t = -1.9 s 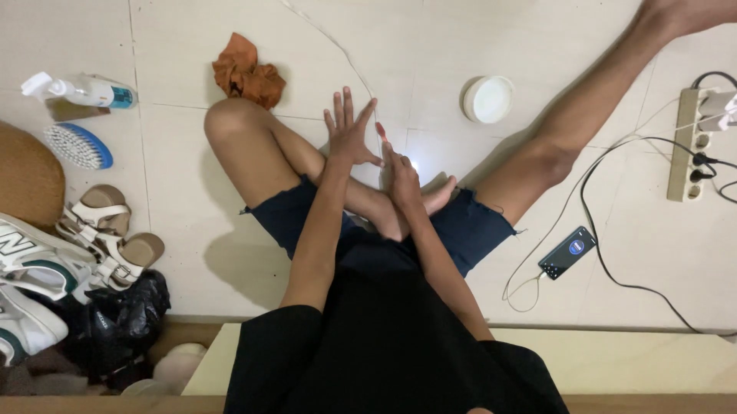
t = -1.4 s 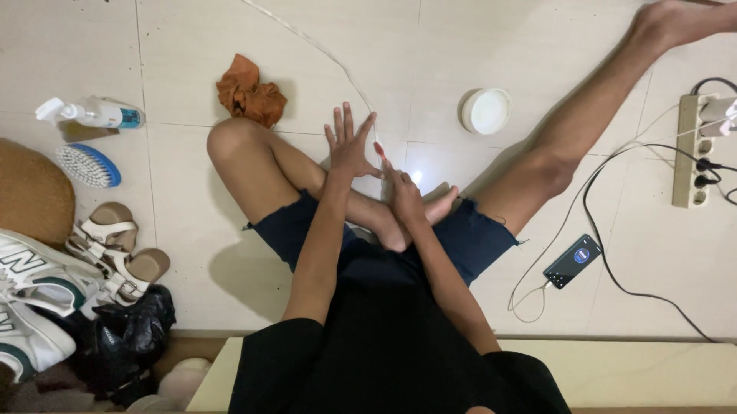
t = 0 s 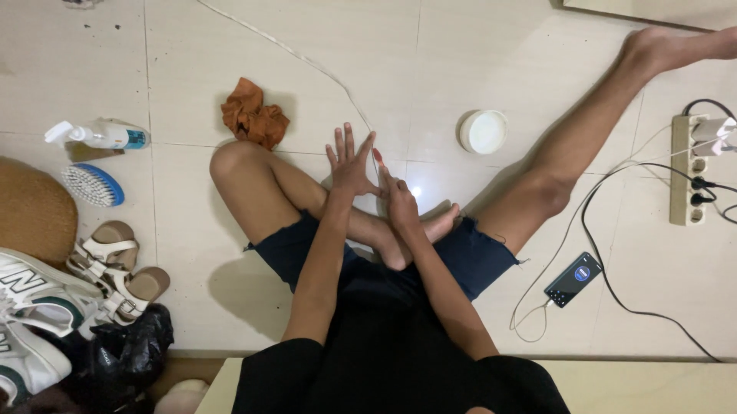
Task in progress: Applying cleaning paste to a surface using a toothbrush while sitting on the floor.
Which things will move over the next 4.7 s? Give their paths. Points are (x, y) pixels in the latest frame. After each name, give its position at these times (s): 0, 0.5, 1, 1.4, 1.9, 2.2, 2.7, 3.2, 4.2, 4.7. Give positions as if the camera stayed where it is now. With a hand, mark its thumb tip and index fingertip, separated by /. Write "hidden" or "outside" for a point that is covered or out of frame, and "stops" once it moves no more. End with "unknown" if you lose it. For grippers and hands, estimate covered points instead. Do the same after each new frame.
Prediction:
right hand: (390, 193)/(384, 168) (395, 205)/(390, 178) (388, 194)/(382, 167) (392, 206)/(382, 179) (387, 204)/(385, 178) (387, 197)/(385, 173) (392, 200)/(385, 175) (392, 201)/(388, 173) (389, 204)/(388, 178) (382, 167)/(387, 171)

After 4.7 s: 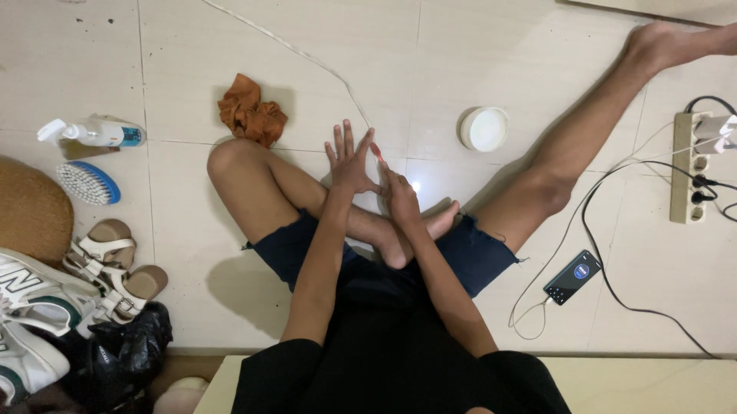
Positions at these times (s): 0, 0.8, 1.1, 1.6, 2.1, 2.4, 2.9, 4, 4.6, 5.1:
red and white toothbrush: (383, 164) (386, 180) (384, 170) (391, 183) (387, 167) (385, 171) (385, 181) (385, 168) (385, 163) (381, 157)
right hand: (382, 164)/(387, 167) (393, 199)/(387, 182) (390, 168)/(386, 170) (394, 214)/(392, 181) (391, 167)/(390, 164) (387, 165)/(390, 171) (393, 205)/(386, 189) (393, 191)/(387, 169) (386, 184)/(384, 163) (385, 182)/(381, 157)

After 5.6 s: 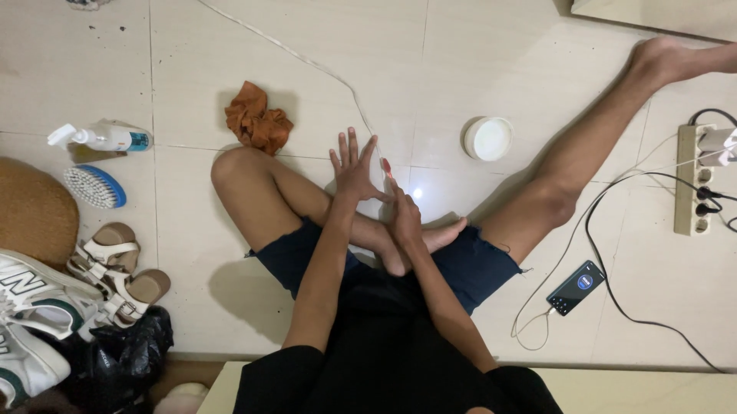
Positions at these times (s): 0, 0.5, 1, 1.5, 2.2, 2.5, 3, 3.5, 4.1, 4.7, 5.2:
red and white toothbrush: (391, 181) (386, 169) (388, 171) (390, 185) (390, 186) (384, 168) (392, 182) (394, 182) (397, 175) (392, 164) (395, 161)
right hand: (395, 203)/(394, 177) (392, 194)/(386, 168) (392, 166)/(391, 173) (396, 208)/(391, 185) (391, 197)/(387, 182) (388, 189)/(385, 169) (389, 202)/(393, 180) (396, 198)/(392, 182) (399, 184)/(396, 172) (407, 180)/(389, 161) (401, 160)/(406, 163)

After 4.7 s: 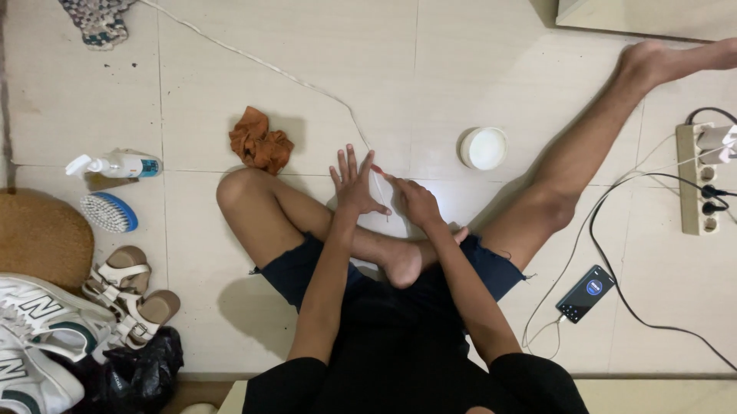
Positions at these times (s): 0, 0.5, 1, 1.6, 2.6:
red and white toothbrush: (389, 177) (393, 174) (394, 198) stops
right hand: (404, 192)/(386, 175) (398, 173)/(404, 176) (400, 197)/(403, 198) stops

